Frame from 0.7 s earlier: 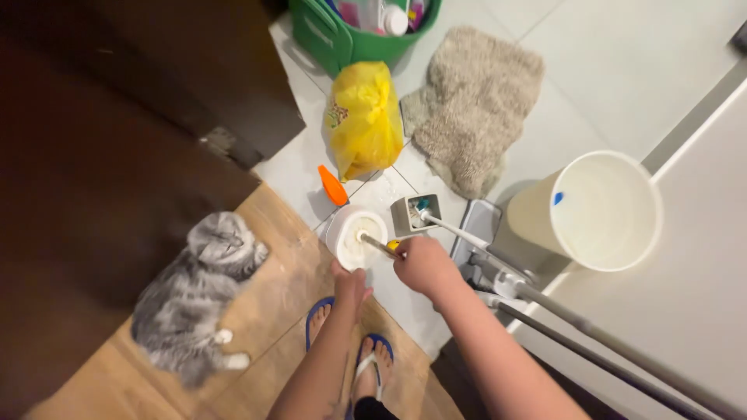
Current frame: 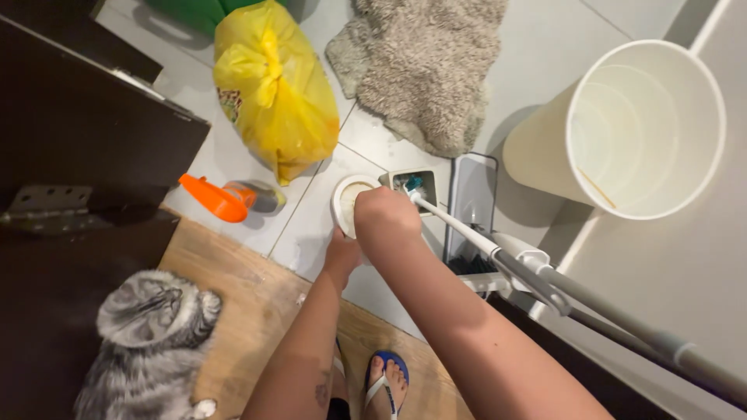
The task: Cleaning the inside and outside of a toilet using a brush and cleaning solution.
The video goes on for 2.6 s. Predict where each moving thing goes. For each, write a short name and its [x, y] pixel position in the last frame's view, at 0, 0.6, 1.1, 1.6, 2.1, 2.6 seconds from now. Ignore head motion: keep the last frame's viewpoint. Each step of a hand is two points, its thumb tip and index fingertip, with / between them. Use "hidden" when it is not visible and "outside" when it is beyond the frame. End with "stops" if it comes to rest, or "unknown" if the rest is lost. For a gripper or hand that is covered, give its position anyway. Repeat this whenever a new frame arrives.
toilet brush with round white holder: [353, 205] [340, 286] hidden hidden hidden hidden
left hand: [367, 234]/[353, 228] [305, 312]/[283, 280] outside outside unknown
right hand: [374, 230]/[371, 221] [331, 375]/[343, 321] unknown

